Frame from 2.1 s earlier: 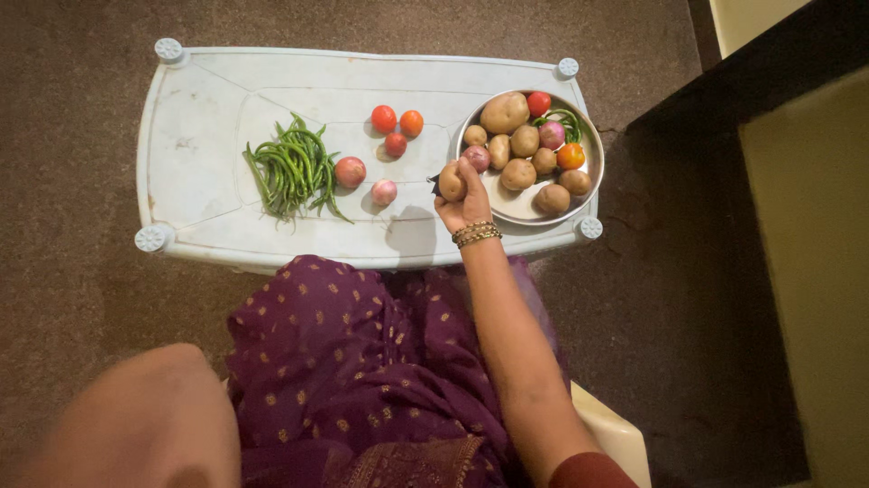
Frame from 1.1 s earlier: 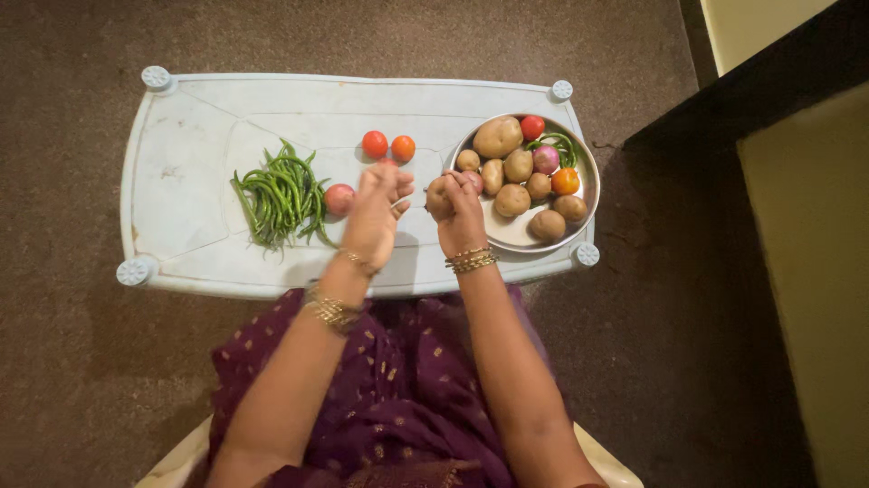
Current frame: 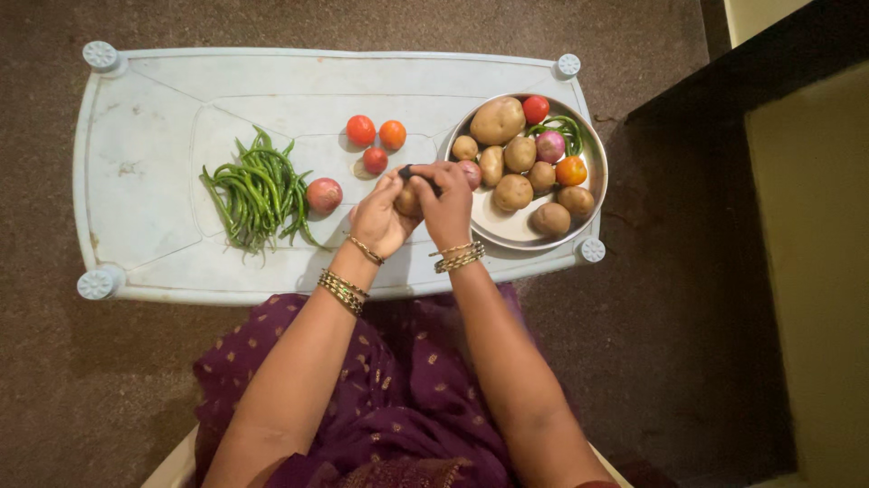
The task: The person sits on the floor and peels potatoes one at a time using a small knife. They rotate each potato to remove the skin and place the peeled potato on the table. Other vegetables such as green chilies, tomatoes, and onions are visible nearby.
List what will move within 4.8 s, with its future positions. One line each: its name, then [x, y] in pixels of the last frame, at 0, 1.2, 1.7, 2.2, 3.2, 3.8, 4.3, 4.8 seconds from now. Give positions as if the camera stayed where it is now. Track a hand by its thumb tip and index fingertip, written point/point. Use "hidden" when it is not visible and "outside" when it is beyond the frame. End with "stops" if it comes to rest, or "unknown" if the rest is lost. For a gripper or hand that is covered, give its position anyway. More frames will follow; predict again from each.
round brown potato: [409, 199] [404, 197] [394, 185] [403, 191] [394, 189] [402, 197] [415, 202] [386, 181]
small black peeling tool: [406, 174] [409, 172] [396, 179] [419, 183] [403, 180] [410, 173] [419, 178] [390, 187]
left hand: [398, 178]/[408, 169] [393, 173]/[399, 163] [378, 170]/[389, 161] [390, 170]/[397, 168] [383, 170]/[386, 166] [392, 174]/[398, 172] [413, 190]/[412, 181] [367, 168]/[388, 171]
right hand: [416, 181]/[415, 169] [416, 181]/[415, 175] [394, 196]/[393, 186] [425, 177]/[420, 171] [404, 193]/[406, 185] [412, 185]/[412, 175] [431, 175]/[422, 178] [390, 202]/[391, 195]

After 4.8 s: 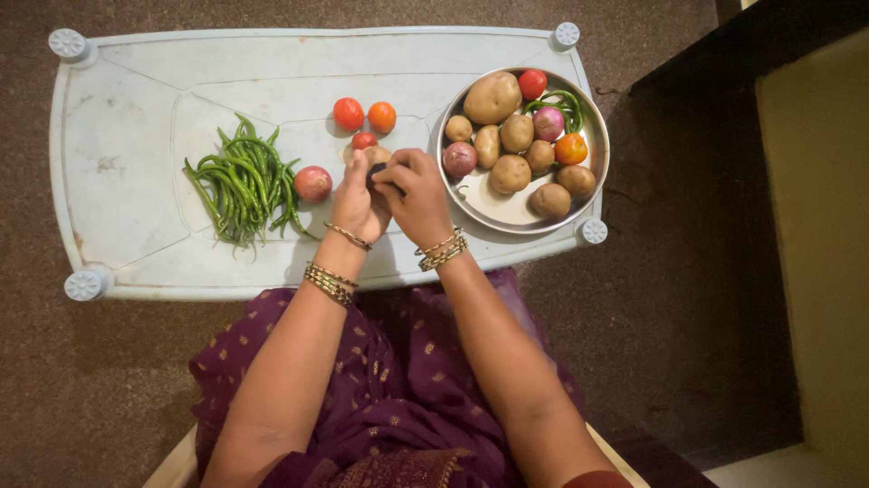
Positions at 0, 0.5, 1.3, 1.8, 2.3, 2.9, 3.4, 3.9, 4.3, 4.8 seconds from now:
round brown potato: [376, 163] [371, 161] [393, 181] [395, 178] [377, 162] [401, 178] [378, 162] [375, 165] [398, 172] [411, 164]
small black peeling tool: [379, 169] [367, 184] [397, 159] [404, 157] [372, 179] [412, 157] [380, 168] [394, 169] hidden hidden
left hand: [355, 149]/[378, 152] [348, 149]/[369, 146] [378, 157]/[395, 155] [376, 158]/[392, 153] [354, 153]/[367, 143] [383, 160]/[394, 152] [358, 153]/[384, 150] [348, 152]/[374, 144] [367, 159]/[395, 156] [452, 259]/[443, 212]
right hand: [379, 186]/[380, 178] [373, 192]/[371, 185] [407, 160]/[403, 152] [412, 158]/[410, 152] [375, 192]/[374, 186] [420, 157]/[414, 154] [381, 187]/[382, 179] [400, 174]/[402, 169] [386, 173]/[399, 148] [414, 151]/[415, 140]

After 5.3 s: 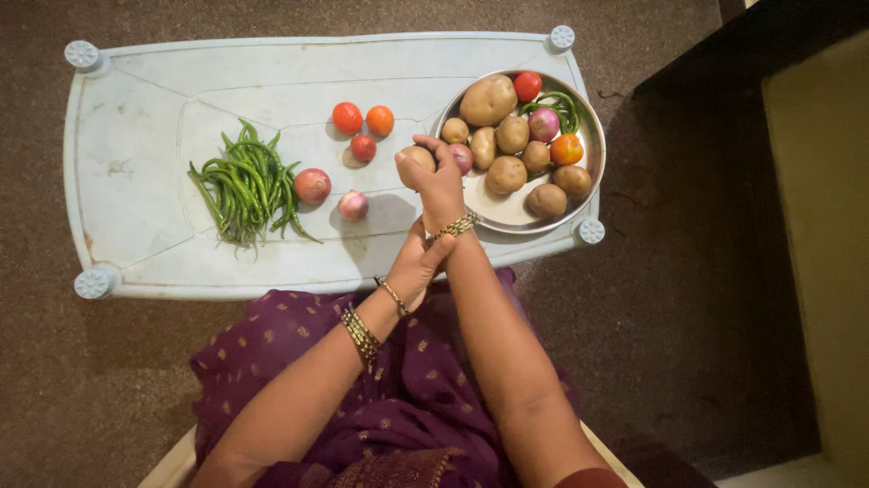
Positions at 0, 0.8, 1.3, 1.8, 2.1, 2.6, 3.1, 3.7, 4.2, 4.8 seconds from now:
round brown potato: [417, 163] [360, 177] [366, 181] [390, 180] [399, 187] [391, 188] [389, 181] [389, 185] [388, 172] [408, 188]
small black peeling tool: hidden hidden hidden [435, 167] [435, 166] [393, 171] [390, 167] [392, 170] [386, 180] [413, 162]
left hand: [446, 234]/[441, 208] [343, 155]/[353, 156] [358, 161]/[356, 158] [377, 167]/[383, 159] [394, 173]/[400, 166] [370, 159]/[396, 157] [369, 157]/[390, 153] [373, 159]/[392, 154] [367, 156]/[382, 149] [405, 178]/[401, 160]
right hand: [400, 158]/[414, 140] [323, 308]/[306, 284] [344, 278]/[297, 275] [434, 179]/[422, 157] [435, 171]/[436, 156] [394, 186]/[394, 177] [394, 185]/[389, 173] [394, 185]/[396, 175] [387, 191]/[388, 181] [424, 163]/[422, 163]

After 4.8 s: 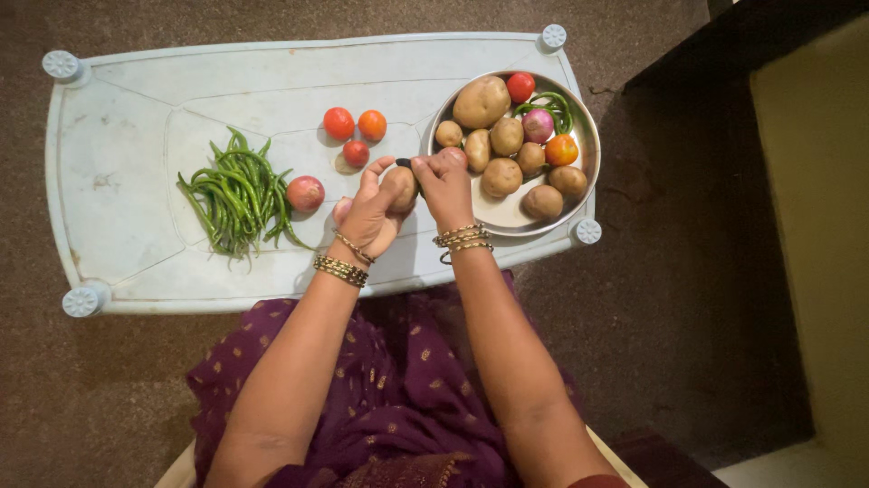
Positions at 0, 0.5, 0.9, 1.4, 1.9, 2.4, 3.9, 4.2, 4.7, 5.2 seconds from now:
round brown potato: [401, 188] [374, 168] [386, 183] [385, 177] [368, 164] [376, 172] [378, 185] [390, 184] [380, 186] [363, 162]
small black peeling tool: [405, 163] [369, 187] [390, 164] [403, 172] [368, 182] [394, 165] [381, 166] [395, 162] [380, 163] [361, 182]
left hand: [397, 178]/[392, 161] [348, 159]/[367, 151] [369, 162]/[382, 155] [367, 162]/[377, 152] [344, 159]/[370, 152] [352, 161]/[372, 149] [353, 157]/[390, 160] [382, 171]/[382, 162] [358, 161]/[372, 159] [340, 155]/[358, 148]
right hand: [416, 163]/[413, 163] [374, 202]/[373, 194] [390, 179]/[388, 166] [406, 167]/[405, 159] [373, 200]/[372, 191] [399, 173]/[397, 164] [382, 183]/[377, 175] [407, 160]/[394, 160] [391, 176]/[381, 157] [369, 197]/[361, 187]

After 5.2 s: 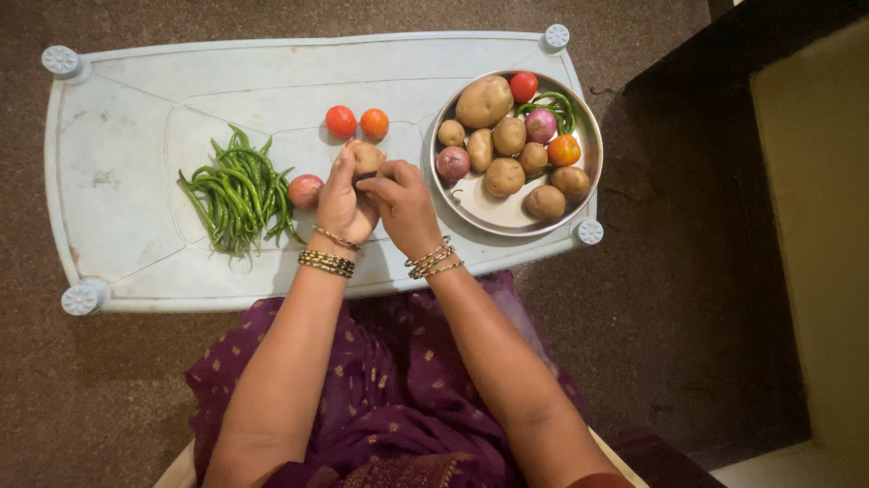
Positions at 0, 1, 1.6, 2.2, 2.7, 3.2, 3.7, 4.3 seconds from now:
round brown potato: [364, 159] [372, 162] [395, 182] [386, 179] [372, 164] [389, 175] [386, 186] [389, 187]
small black peeling tool: [363, 179] [371, 178] [400, 159] [394, 160] [378, 173] [409, 166] [394, 166] hidden
left hand: [341, 151]/[360, 144] [352, 156]/[367, 144] [388, 167]/[395, 155] [367, 162]/[376, 151] [353, 159]/[372, 150] [371, 163]/[382, 150] [369, 162]/[378, 151] [367, 162]/[392, 155]
right hand: [370, 194]/[362, 184] [378, 192]/[377, 182] [411, 160]/[405, 153] [397, 171]/[398, 162] [382, 190]/[382, 181] [414, 172]/[411, 161] [401, 181]/[395, 167] [395, 179]/[387, 165]

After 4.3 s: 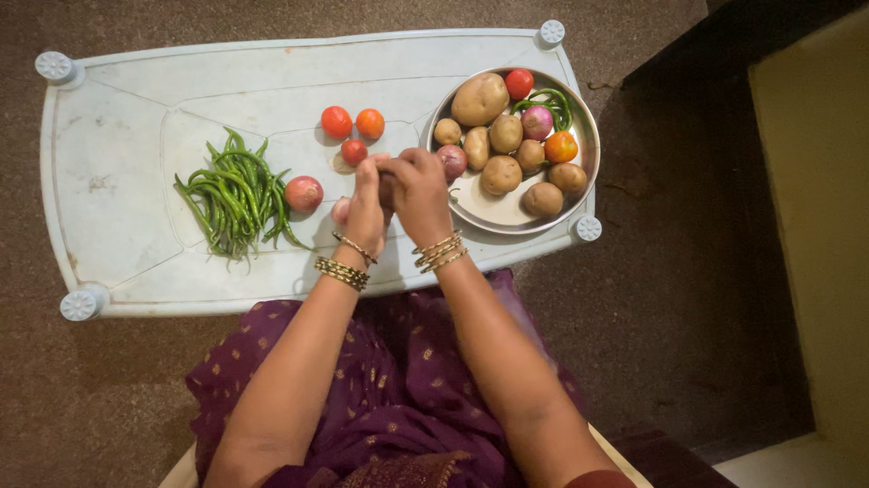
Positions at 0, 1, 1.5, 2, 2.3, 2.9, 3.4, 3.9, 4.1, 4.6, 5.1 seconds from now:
round brown potato: [386, 188] [368, 168] [393, 181] [386, 185] [367, 169] [384, 185] [384, 179] [386, 184] [387, 182] [378, 186] [354, 167]
small black peeling tool: hidden [368, 181] [397, 160] [387, 162] [372, 179] [385, 160] [395, 158] [386, 162] [394, 159] [384, 166] [358, 186]
left hand: [362, 163]/[388, 156] [328, 156]/[367, 151] [402, 180]/[391, 159] [371, 166]/[376, 154] [349, 162]/[362, 151] [360, 162]/[380, 157] [381, 170]/[376, 160] [367, 163]/[380, 155] [367, 166]/[381, 157] [362, 165]/[371, 156] [336, 159]/[348, 149]
right hand: [391, 180]/[383, 166] [369, 197]/[364, 189] [409, 160]/[405, 158] [397, 172]/[394, 158] [373, 196]/[372, 185] [388, 173]/[386, 162] [402, 162]/[399, 155] [393, 169]/[391, 157] [400, 163]/[397, 155] [381, 178]/[382, 166] [363, 206]/[356, 199]

